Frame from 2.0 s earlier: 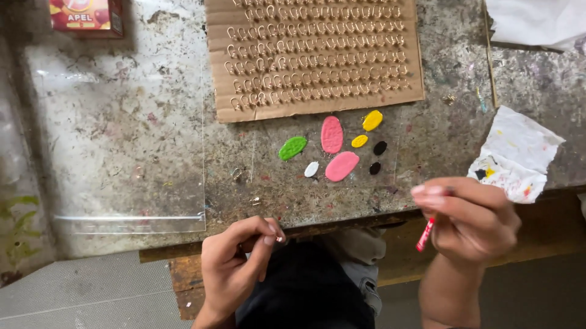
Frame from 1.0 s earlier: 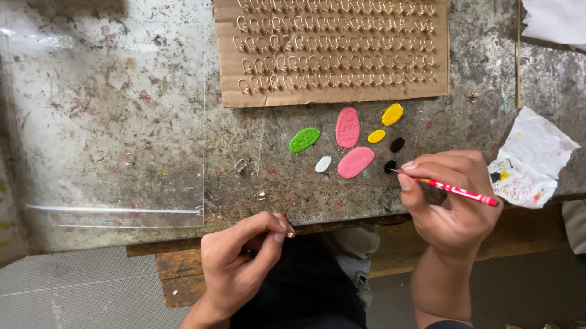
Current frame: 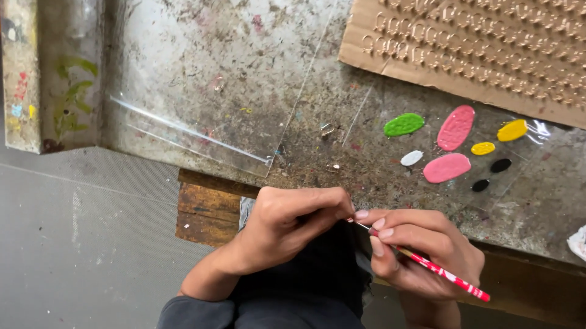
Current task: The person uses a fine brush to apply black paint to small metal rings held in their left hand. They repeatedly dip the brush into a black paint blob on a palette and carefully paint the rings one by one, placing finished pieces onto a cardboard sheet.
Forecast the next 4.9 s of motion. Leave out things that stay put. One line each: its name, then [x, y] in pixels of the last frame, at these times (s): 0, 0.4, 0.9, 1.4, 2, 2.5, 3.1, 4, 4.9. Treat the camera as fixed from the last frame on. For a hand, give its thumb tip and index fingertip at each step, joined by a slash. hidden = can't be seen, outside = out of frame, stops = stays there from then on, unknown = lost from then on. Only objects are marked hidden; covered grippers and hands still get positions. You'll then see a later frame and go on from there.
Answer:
red fine-tipped brush: [425, 262] [416, 263] [413, 261] [412, 262] [413, 262] [409, 263] [406, 263] [406, 263] [425, 279]
right hand: [376, 230]/[384, 235] [369, 236]/[379, 236] [368, 235]/[377, 235] [367, 235]/[376, 236] [365, 238]/[377, 238] [363, 241]/[373, 239] [361, 241]/[371, 238] [363, 241]/[373, 237] [383, 251]/[394, 251]

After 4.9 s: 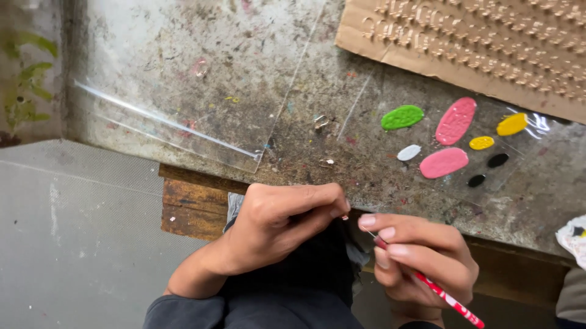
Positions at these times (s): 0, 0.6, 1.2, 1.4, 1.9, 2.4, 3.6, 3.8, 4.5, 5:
red fine-tipped brush: [426, 280] [566, 296] [560, 296] [554, 279] [573, 201] [570, 198] [414, 256] [412, 255] [409, 253] [408, 253]
small metal ring: [345, 218] [350, 219] [347, 218] [350, 220] [353, 215] [354, 208] [349, 206] stops
left hand: [334, 211]/[341, 208] [342, 206]/[342, 211] [336, 205]/[338, 210] [341, 209]/[341, 213] [342, 210]/[345, 210] [341, 201]/[345, 200] [334, 205]/[341, 196] stops
right hand: [381, 251]/[393, 251] [574, 271]/[568, 284] [569, 272]/[571, 286] [533, 241]/[549, 247] [540, 165]/[549, 175] [538, 160]/[542, 171] [371, 229]/[382, 232] [369, 232]/[382, 230] stops

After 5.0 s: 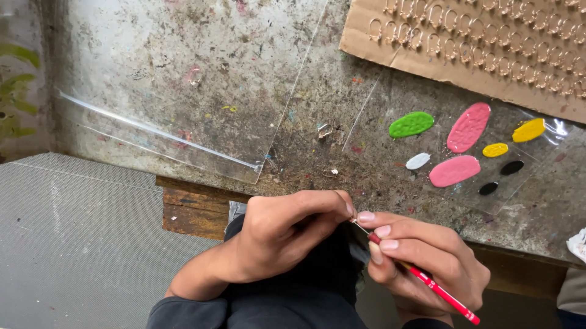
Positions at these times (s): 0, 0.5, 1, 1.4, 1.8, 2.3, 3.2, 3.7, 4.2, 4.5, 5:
red fine-tipped brush: [418, 273] [419, 273] [417, 273] [416, 274] [416, 274] [415, 275] [417, 273] [419, 273] [419, 276] [431, 285] outside
right hand: [372, 250]/[386, 244] [372, 247]/[386, 244] [371, 249]/[384, 245] [371, 248]/[384, 245] [369, 252]/[383, 247] [369, 251]/[384, 246] [370, 250]/[385, 246] [371, 249]/[387, 246] [373, 252]/[389, 251] [390, 261]/[404, 258] [555, 192]/[568, 196]

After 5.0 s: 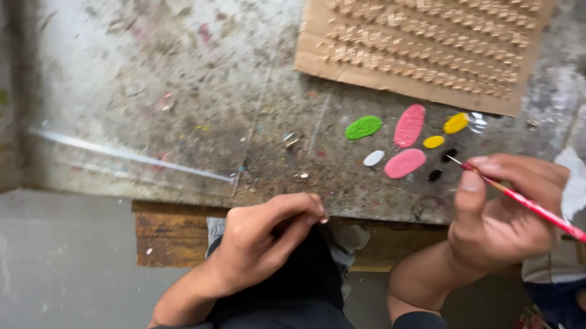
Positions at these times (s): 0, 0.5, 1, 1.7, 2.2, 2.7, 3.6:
red fine-tipped brush: [517, 197] [505, 176] [502, 223] [397, 237] [396, 236] [395, 237] [420, 240]
right hand: [479, 168]/[489, 171] [462, 145]/[471, 153] [447, 204]/[461, 202] [346, 217]/[357, 230] [346, 217]/[356, 226] [345, 214]/[355, 227] [373, 227]/[380, 225]

